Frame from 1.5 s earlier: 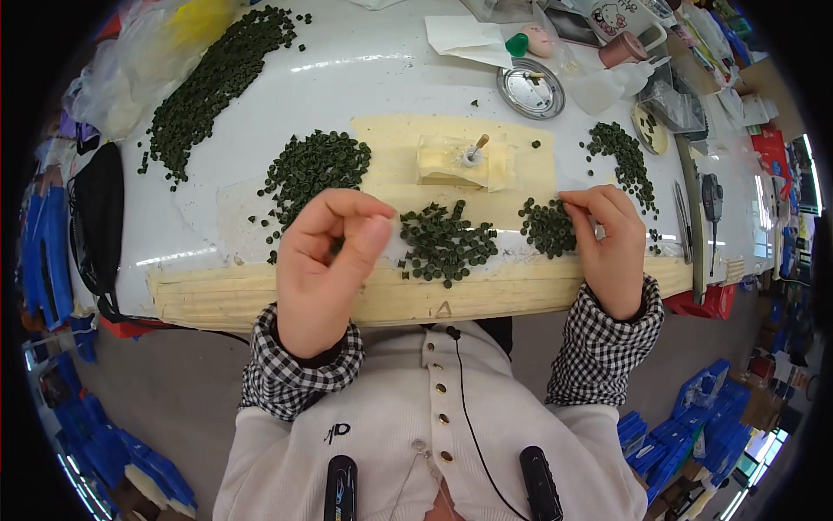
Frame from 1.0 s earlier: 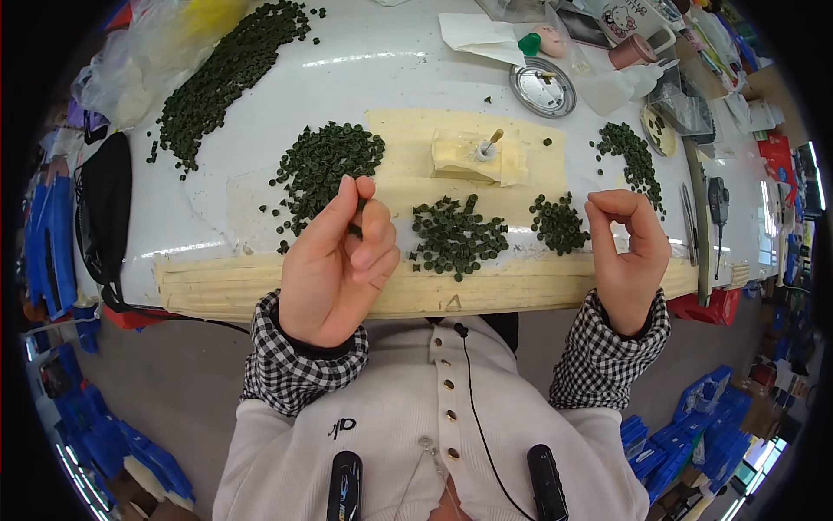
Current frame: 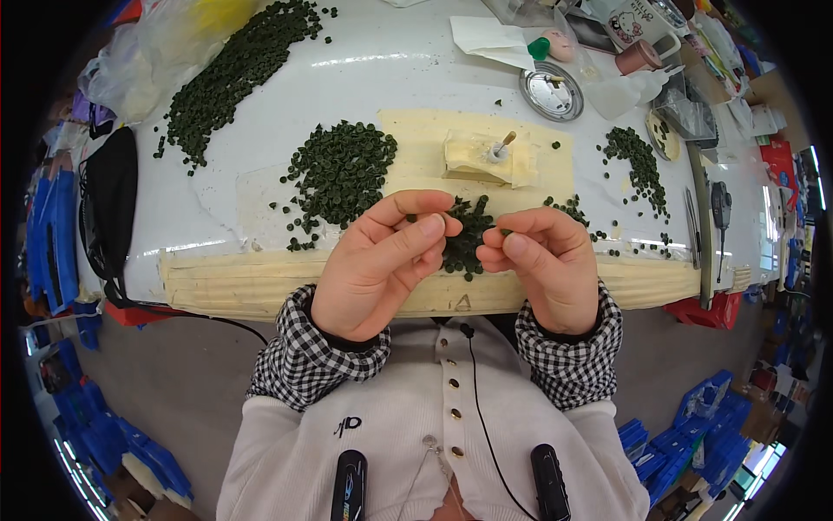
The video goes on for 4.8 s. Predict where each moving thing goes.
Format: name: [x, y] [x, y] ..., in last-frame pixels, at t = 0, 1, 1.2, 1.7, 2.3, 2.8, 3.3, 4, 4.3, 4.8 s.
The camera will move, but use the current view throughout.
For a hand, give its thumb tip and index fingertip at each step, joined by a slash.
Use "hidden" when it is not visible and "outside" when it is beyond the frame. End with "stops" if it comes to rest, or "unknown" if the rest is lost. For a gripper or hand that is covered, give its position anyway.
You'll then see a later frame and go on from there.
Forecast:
small dark green piece: [413, 218] [464, 236] [462, 231] [460, 227] [469, 228] [469, 228] [471, 228] stops
small dark green disc: [506, 233] [470, 235] [467, 229] [471, 228] [475, 228] stops
left hand: [426, 219]/[443, 204] [445, 236]/[459, 231] [441, 231]/[455, 225] [447, 232]/[452, 222] [456, 241]/[460, 215] stops
right hand: [511, 242]/[498, 218] [477, 249]/[484, 232] [474, 249]/[479, 229] [469, 259]/[466, 232] [478, 256]/[478, 226] [479, 259]/[474, 229] [481, 258]/[479, 227] [482, 261]/[478, 232] [485, 258]/[481, 230] [492, 252]/[491, 221]

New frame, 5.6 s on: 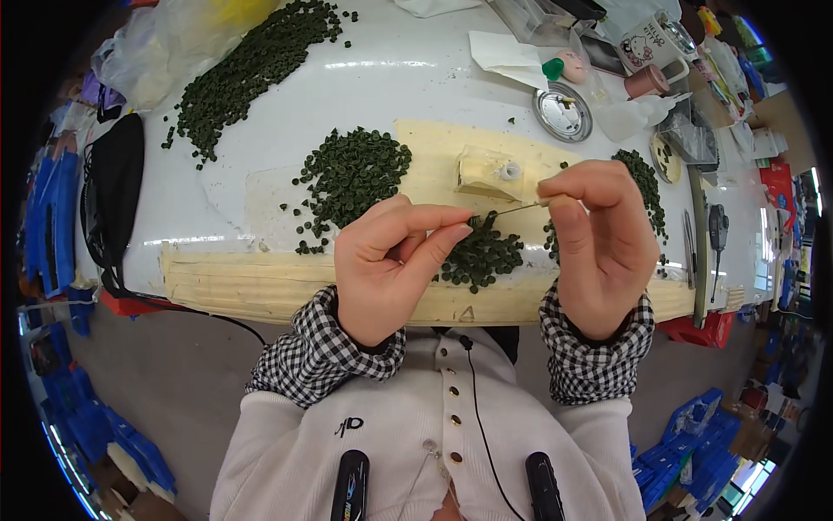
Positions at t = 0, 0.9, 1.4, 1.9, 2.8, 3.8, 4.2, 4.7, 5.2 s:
glue needle with wooden handle: [528, 206] [543, 185] [513, 160] stops
translucent glue squeeze bottle: [625, 120] [625, 120] [625, 120] [625, 120] [625, 120] [639, 116] [654, 202] [610, 199] [613, 200]
left hand: [455, 234]/[460, 213] [456, 237]/[462, 216] [450, 233]/[455, 212] [449, 236]/[458, 215] [455, 240]/[464, 217] [391, 198]/[411, 180] [370, 190]/[403, 179] [378, 193]/[413, 173] [381, 198]/[410, 191]
right hand: [556, 192]/[558, 180] [553, 179]/[550, 176] [526, 207]/[529, 179] [489, 260]/[480, 222] [494, 260]/[484, 226] [622, 122]/[633, 105] [644, 215]/[646, 184] [611, 214]/[625, 188] [615, 214]/[627, 188]

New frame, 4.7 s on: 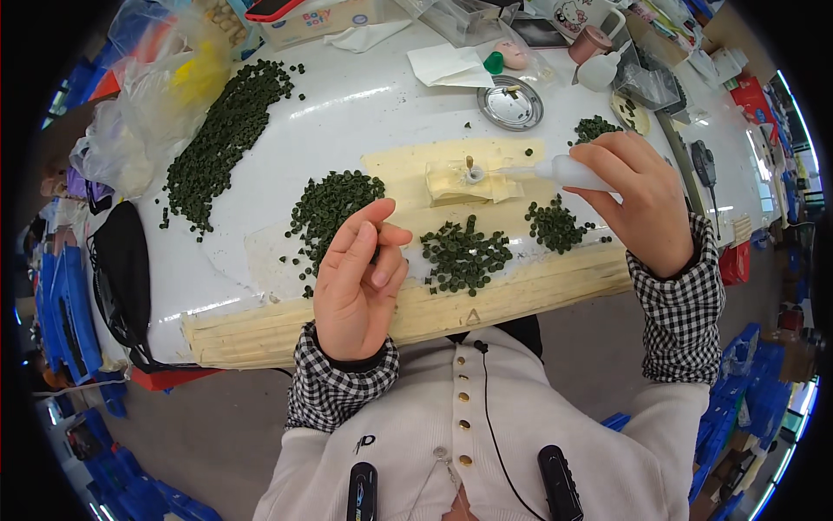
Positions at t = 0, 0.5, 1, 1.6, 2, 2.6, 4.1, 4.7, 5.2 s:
translucent glue squeeze bottle: [574, 172] [576, 171] [576, 172] [597, 100] [571, 90] stops
small dark green piece: hidden hidden hidden [382, 231] [382, 232] [394, 235] [448, 238] stops
left hand: [358, 228]/[385, 202] [362, 232]/[385, 219] [367, 236]/[383, 211] [364, 237]/[380, 215] [371, 240]/[381, 217] [379, 242]/[391, 219] [440, 259]/[435, 240] [436, 255]/[435, 235] [441, 256]/[439, 232]
right hand: [581, 186]/[586, 156] [586, 184]/[588, 155] [585, 185]/[588, 158] [592, 106]/[597, 89] [597, 106]/[608, 93] [542, 223]/[545, 219] [468, 254]/[459, 232] [468, 267]/[455, 239] [470, 263]/[458, 235]

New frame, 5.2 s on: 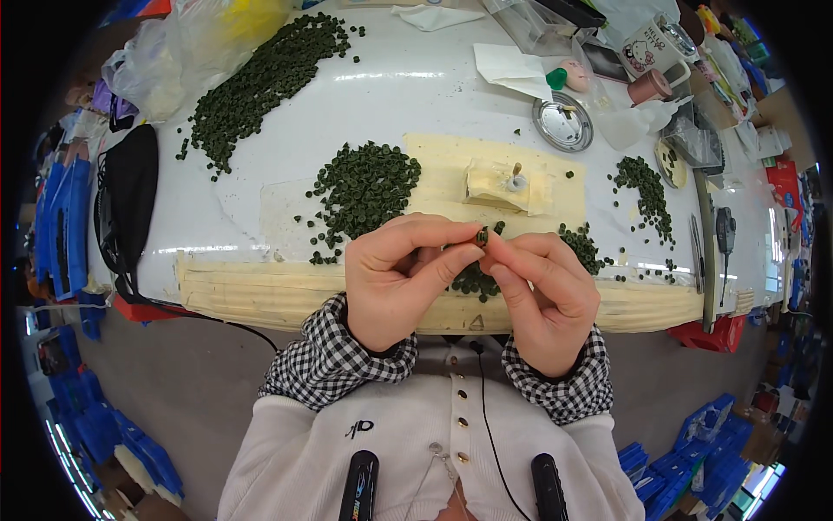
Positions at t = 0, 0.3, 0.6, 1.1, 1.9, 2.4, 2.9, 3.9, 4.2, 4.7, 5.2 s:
glue needle with wooden handle: [517, 171] [517, 171] [517, 171] [517, 171] [518, 198] [519, 223] [511, 228] [515, 172] stops
right hand: [493, 269]/[491, 239] [495, 271]/[490, 239] [501, 270]/[495, 237] [501, 272]/[490, 240] [531, 173]/[539, 157] [526, 213]/[536, 201] [516, 214]/[522, 207] [516, 243]/[512, 218] [499, 261]/[491, 230] [504, 266]/[494, 234] [503, 267]/[494, 234]

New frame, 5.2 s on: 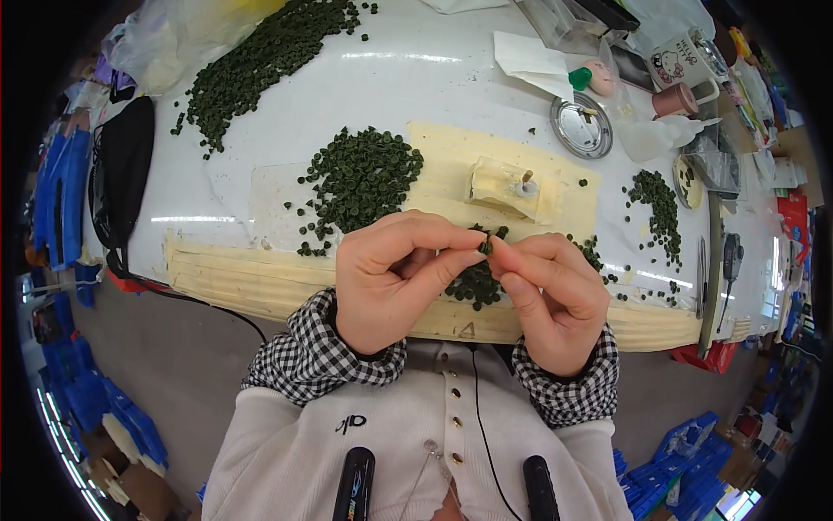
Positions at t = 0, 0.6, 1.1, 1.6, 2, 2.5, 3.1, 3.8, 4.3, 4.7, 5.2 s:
glue needle with wooden handle: [527, 178] [527, 178] [527, 178] [527, 178] [527, 178] [527, 178] [527, 178] [527, 178] [527, 178] [529, 202] [532, 242]
small dark green piece: hidden hidden hidden hidden [466, 238] [483, 249] [492, 251] [487, 248] stops
left hand: [459, 263]/[465, 244] [453, 259]/[466, 238] [362, 197]/[397, 177] [386, 201]/[425, 191] [445, 233]/[478, 217] [469, 256]/[479, 232] [478, 262]/[483, 240] [470, 259]/[478, 232] [468, 258]/[473, 235] [467, 251]/[468, 230] [470, 256]/[474, 234]
right hand: [503, 278]/[497, 244] [590, 260]/[596, 249] [565, 262]/[572, 254] [575, 264]/[583, 258] [520, 282]/[521, 262] [505, 265]/[513, 247] [503, 262]/[513, 246] [490, 278]/[495, 249] [492, 279]/[503, 247] [537, 183]/[548, 164] [543, 227]/[550, 220]

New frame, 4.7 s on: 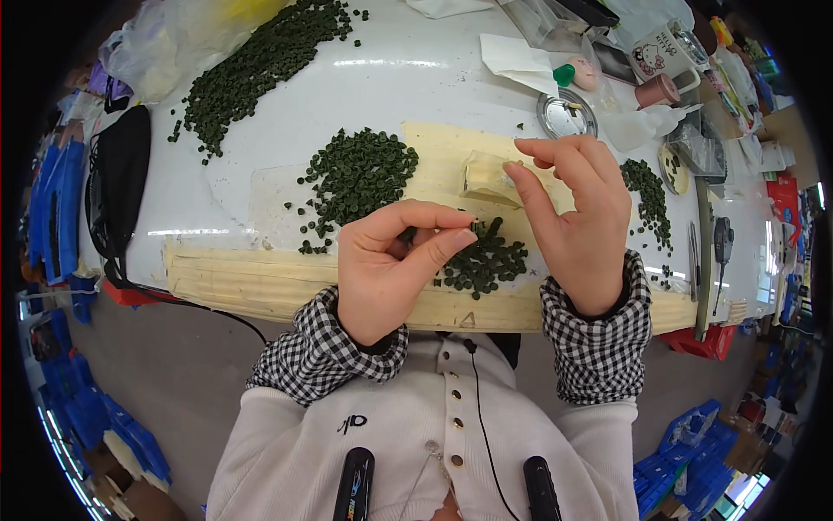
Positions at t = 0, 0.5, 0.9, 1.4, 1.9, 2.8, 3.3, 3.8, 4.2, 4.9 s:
glue needle with wooden handle: [519, 188] [523, 223] [510, 230] [538, 173] [527, 169] stops
left hand: [461, 241]/[461, 221] [464, 246]/[468, 224] [462, 247]/[464, 229] [457, 242]/[460, 227] [462, 242]/[464, 220] [459, 255]/[460, 238] [405, 211]/[424, 179] [407, 210]/[451, 208] [455, 229]/[485, 213] [458, 239]/[481, 222]
right hand: [524, 173]/[534, 154] [532, 209]/[539, 202] [517, 214]/[523, 209] [555, 165]/[565, 166] [515, 232]/[520, 213] [531, 247]/[537, 225] [556, 234]/[564, 228] [547, 246]/[554, 237] [516, 265]/[515, 240] [523, 261]/[515, 241]

